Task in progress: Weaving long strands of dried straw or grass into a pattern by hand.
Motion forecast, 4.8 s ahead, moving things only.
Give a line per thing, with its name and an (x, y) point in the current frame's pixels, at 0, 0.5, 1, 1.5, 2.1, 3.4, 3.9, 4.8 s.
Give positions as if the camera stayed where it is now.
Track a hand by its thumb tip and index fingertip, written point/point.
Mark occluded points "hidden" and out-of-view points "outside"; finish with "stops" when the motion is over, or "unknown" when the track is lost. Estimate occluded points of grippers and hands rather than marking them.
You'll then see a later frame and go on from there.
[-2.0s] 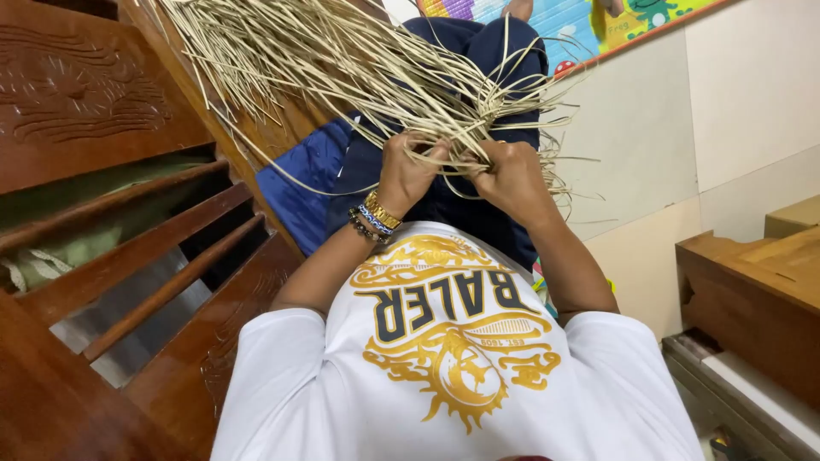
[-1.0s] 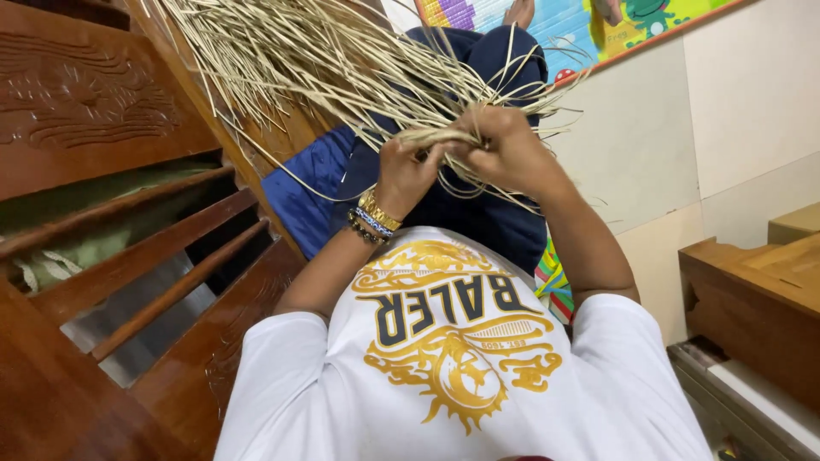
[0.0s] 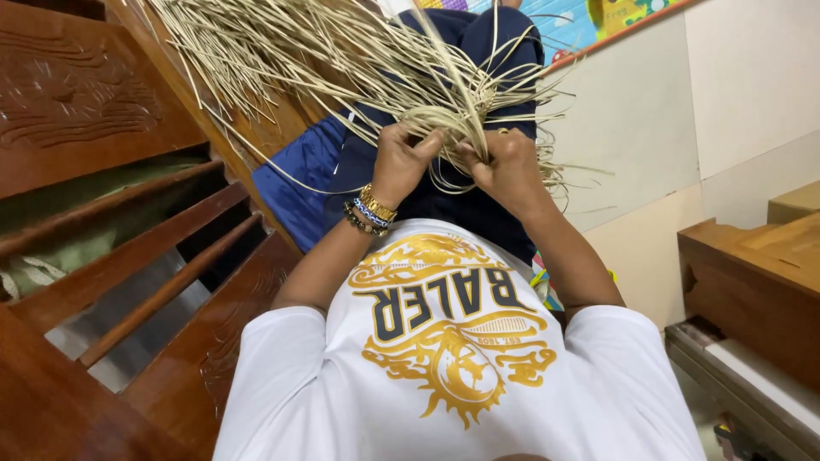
left hand: (444, 132)/(446, 131) (442, 138)/(438, 143) (441, 135)/(440, 134) (436, 142)/(435, 144) (449, 141)/(440, 135) (450, 127)/(449, 132) (432, 132)/(442, 138) (445, 140)/(441, 140)
right hand: (460, 150)/(473, 160) (448, 139)/(448, 144) (452, 125)/(461, 113) (449, 150)/(453, 136) (466, 168)/(477, 164) (451, 147)/(448, 130) (471, 156)/(475, 148) (445, 158)/(459, 151)

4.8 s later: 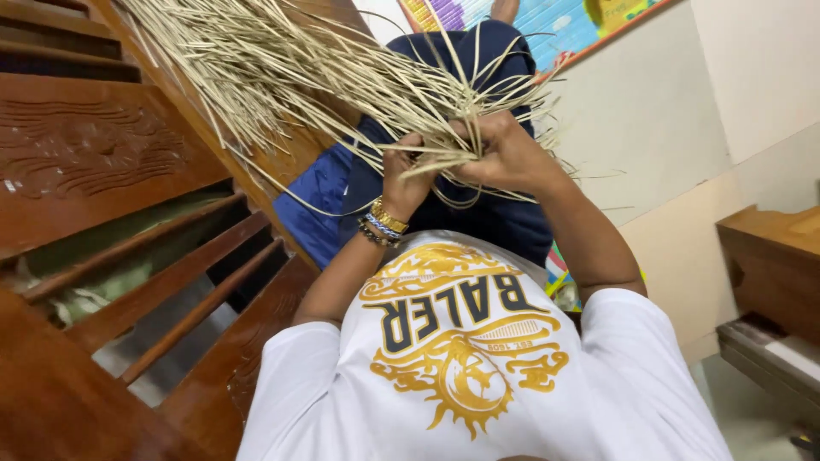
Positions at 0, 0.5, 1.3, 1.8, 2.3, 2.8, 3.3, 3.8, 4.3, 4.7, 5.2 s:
partly woven bundle of dried straw: (416, 102) (413, 115) (414, 108) (416, 89) (427, 102) (426, 105) (428, 107) (437, 101) stops
left hand: (442, 151)/(439, 152) (445, 153)/(444, 157) (433, 148)/(437, 156) (439, 133)/(437, 142) (459, 144)/(456, 135) (465, 152)/(450, 143) (462, 143)/(461, 147) (462, 147)/(457, 143) (461, 137)/(457, 142) (469, 133)/(459, 145) (462, 147)/(461, 144)
right hand: (442, 169)/(453, 161) (450, 157)/(453, 146) (459, 160)/(472, 155) (466, 161)/(467, 160) (472, 143)/(456, 131) (469, 152)/(467, 128) (486, 171)/(503, 164) (486, 155)/(496, 154) (488, 161)/(490, 157) (477, 151)/(467, 145) (467, 145)/(470, 129)

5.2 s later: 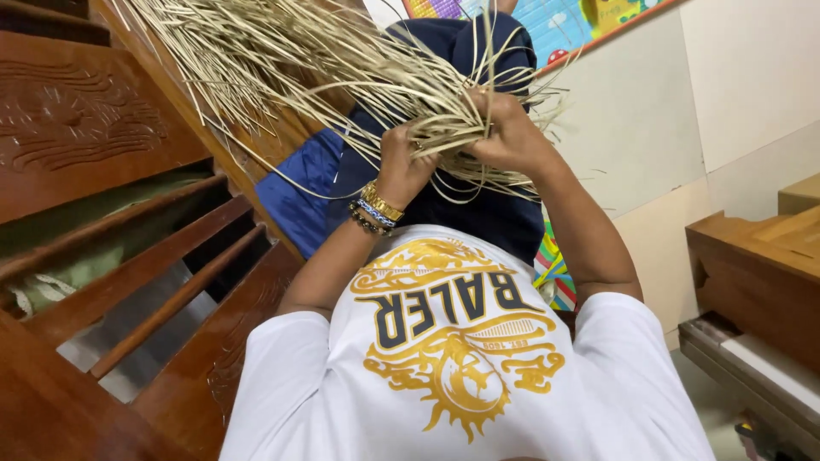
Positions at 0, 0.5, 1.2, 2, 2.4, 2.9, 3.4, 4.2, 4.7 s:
partly woven bundle of dried straw: (413, 90) (417, 95) (413, 85) (426, 92) (421, 87) (413, 84) (420, 81) (434, 90) (403, 101)
left hand: (442, 142)/(441, 139) (454, 139)/(449, 135) (445, 141)/(445, 139) (456, 140)/(452, 135) (450, 134)/(455, 128) (453, 139)/(449, 124) (436, 123)/(448, 114) (441, 64)/(438, 62) (296, 13)/(284, 1)
right hand: (446, 140)/(450, 124) (478, 159)/(480, 154) (472, 129)/(452, 114) (472, 156)/(475, 146) (460, 140)/(458, 130) (465, 122)/(463, 113) (478, 164)/(483, 147) (467, 156)/(467, 162) (479, 172)/(478, 177)

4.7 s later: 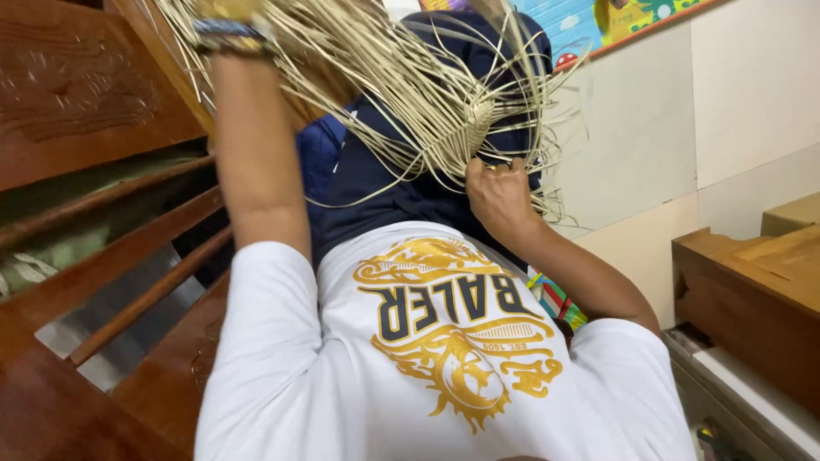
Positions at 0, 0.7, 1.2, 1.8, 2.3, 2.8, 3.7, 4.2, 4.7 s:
left hand: outside (457, 113)/(439, 142) (464, 131)/(442, 123) (455, 130)/(459, 129) (467, 139)/(449, 144) (466, 138)/(454, 141) (460, 155)/(423, 145) (428, 146)/(415, 155) (431, 151)/(432, 154)
right hand: (484, 174)/(482, 180) (457, 188)/(487, 183) (565, 167)/(565, 163) (477, 121)/(472, 110) (476, 127)/(483, 120) (321, 200)/(333, 190) (472, 132)/(475, 129) (464, 135)/(468, 135) (470, 127)/(472, 125)

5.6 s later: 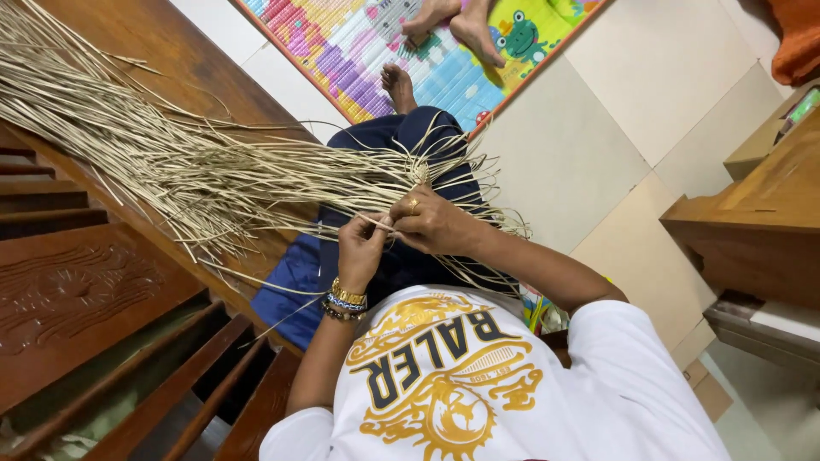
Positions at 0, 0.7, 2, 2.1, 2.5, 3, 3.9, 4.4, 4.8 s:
partly woven bundle of dried straw: (346, 177) (345, 181) (344, 176) (331, 189) (348, 189) (360, 194) (351, 193) (362, 192) (353, 189)
left hand: (391, 220)/(394, 222) (394, 224)/(395, 232) (388, 222)/(382, 211) (381, 222)/(378, 220) (382, 230)/(382, 224) (392, 225)/(389, 236) (387, 227)/(391, 221) stops
right hand: (392, 233)/(399, 230) (408, 222)/(416, 231) (365, 243)/(350, 225) (365, 222)/(363, 210) (381, 236)/(385, 232) (410, 234)/(411, 239) (386, 240)/(389, 232) (405, 239)/(419, 243) (356, 256)/(349, 234)

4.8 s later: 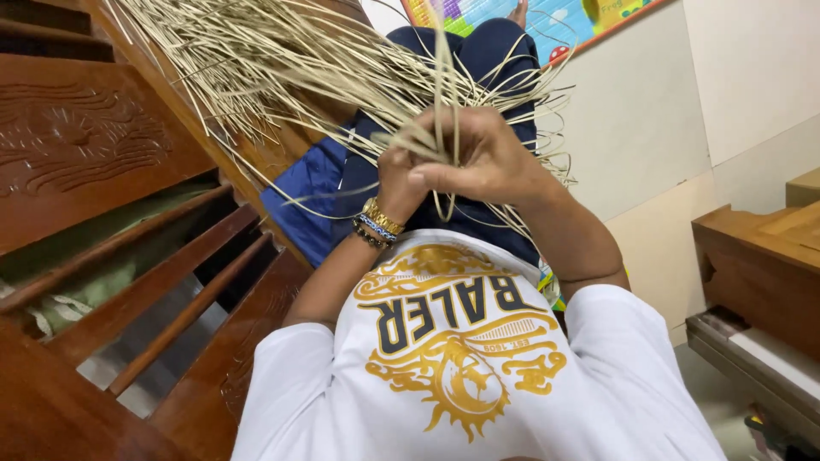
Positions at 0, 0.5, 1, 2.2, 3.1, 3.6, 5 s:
left hand: (439, 155)/(436, 152) (438, 147)/(441, 148) (433, 141)/(435, 146) (447, 153)/(443, 144) (444, 147)/(442, 151) (441, 146)/(438, 153) (442, 139)/(438, 138)
right hand: (406, 181)/(404, 152) (442, 184)/(437, 148) (464, 163)/(464, 169) (432, 168)/(430, 157) (457, 175)/(459, 170) (445, 152)/(451, 135) (447, 139)/(446, 133)

